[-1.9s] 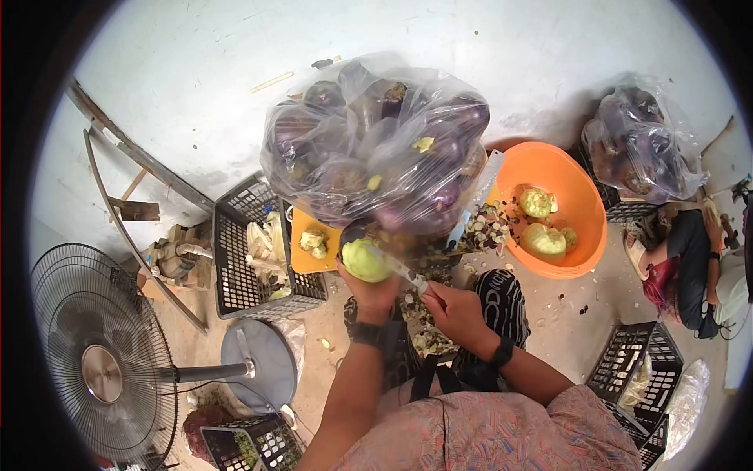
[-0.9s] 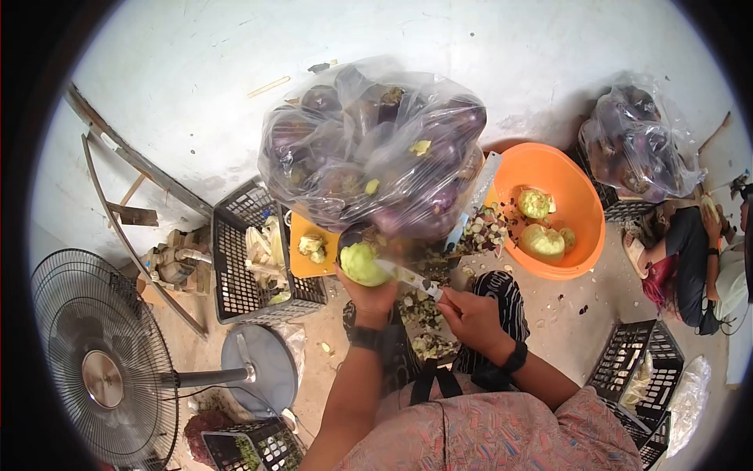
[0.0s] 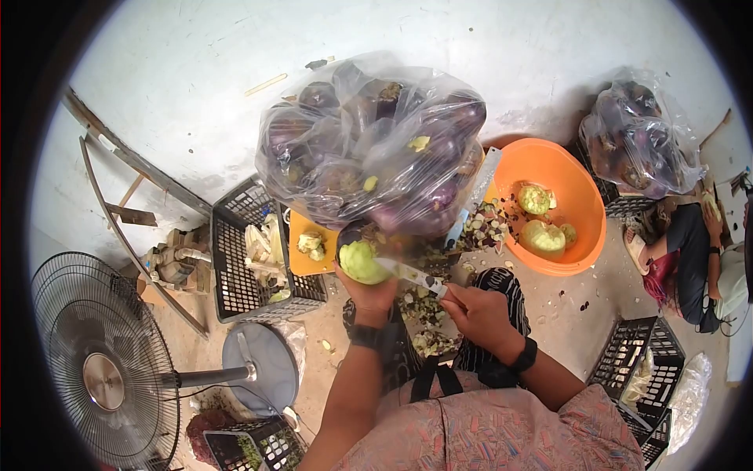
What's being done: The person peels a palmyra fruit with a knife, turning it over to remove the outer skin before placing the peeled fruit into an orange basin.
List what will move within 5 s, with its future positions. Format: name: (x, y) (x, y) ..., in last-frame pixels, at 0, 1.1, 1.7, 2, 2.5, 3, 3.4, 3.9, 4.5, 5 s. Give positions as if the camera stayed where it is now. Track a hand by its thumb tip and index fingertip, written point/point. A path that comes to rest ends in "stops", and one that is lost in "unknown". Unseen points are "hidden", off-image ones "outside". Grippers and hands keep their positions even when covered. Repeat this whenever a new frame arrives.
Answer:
partly peeled purple and green fruit: (365, 253) (360, 252) (364, 253) (364, 253) (365, 253) (365, 253) (367, 252) (369, 252) (381, 248) (379, 246)
small steel knife: (421, 279) (405, 275) (399, 270) (403, 280) (399, 273) (397, 274) (411, 258) (403, 267) (395, 274) (390, 274)
left hand: (334, 256)/(369, 234) (336, 251)/(365, 230) (334, 255)/(365, 232) (336, 256)/(367, 233) (333, 258)/(367, 233) (332, 260)/(367, 234) (332, 260)/(365, 237) (333, 259)/(370, 235) (357, 261)/(369, 242) (345, 253)/(369, 237)
right hand: (445, 303)/(446, 293) (428, 300)/(429, 291) (421, 295)/(428, 295) (426, 306)/(431, 305) (414, 296)/(421, 296) (412, 293)/(419, 296) (426, 283)/(429, 286) (417, 289)/(421, 288) (430, 295)/(427, 275) (424, 292)/(419, 272)

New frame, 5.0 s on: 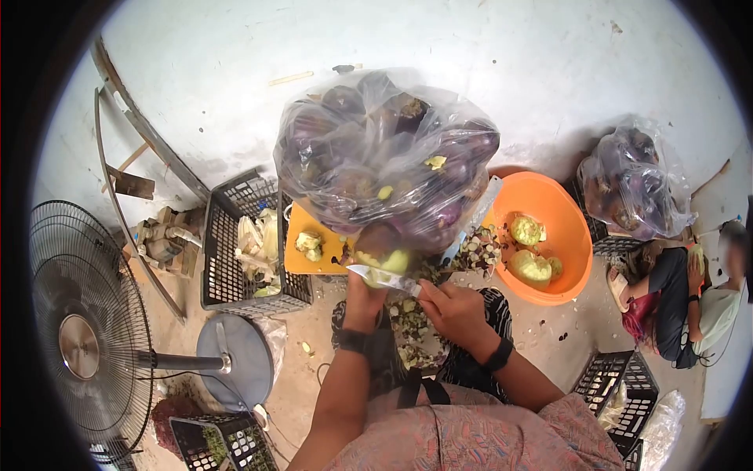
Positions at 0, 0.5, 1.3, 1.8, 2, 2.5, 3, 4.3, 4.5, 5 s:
small steel knife: (393, 280) (398, 276) (398, 276) (393, 271) (391, 264) (402, 278) (399, 277) (392, 265) (403, 268) (389, 264)
left hand: (347, 256)/(372, 244) (363, 269)/(367, 249) (359, 266)/(368, 248) (356, 266)/(368, 249) (359, 265)/(368, 248) (358, 266)/(369, 248) (356, 264)/(370, 246) (357, 264)/(367, 249) (354, 262)/(368, 246) (350, 264)/(365, 246)
right hand: (423, 302)/(421, 282) (428, 300)/(428, 279) (426, 299)/(427, 280) (421, 295)/(421, 276) (419, 290)/(420, 271) (431, 304)/(431, 284) (426, 303)/(427, 283) (421, 289)/(424, 273) (430, 294)/(434, 276) (417, 288)/(420, 271)

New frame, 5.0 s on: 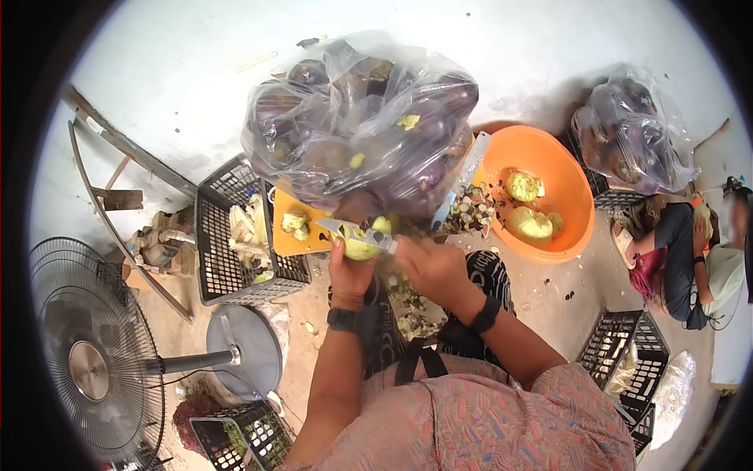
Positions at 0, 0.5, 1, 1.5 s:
small steel knife: (367, 237) (379, 239) (382, 221) (381, 244)
right hand: (400, 259)/(401, 240) (411, 266)/(412, 246) (411, 251)/(409, 231) (411, 270)/(411, 250)

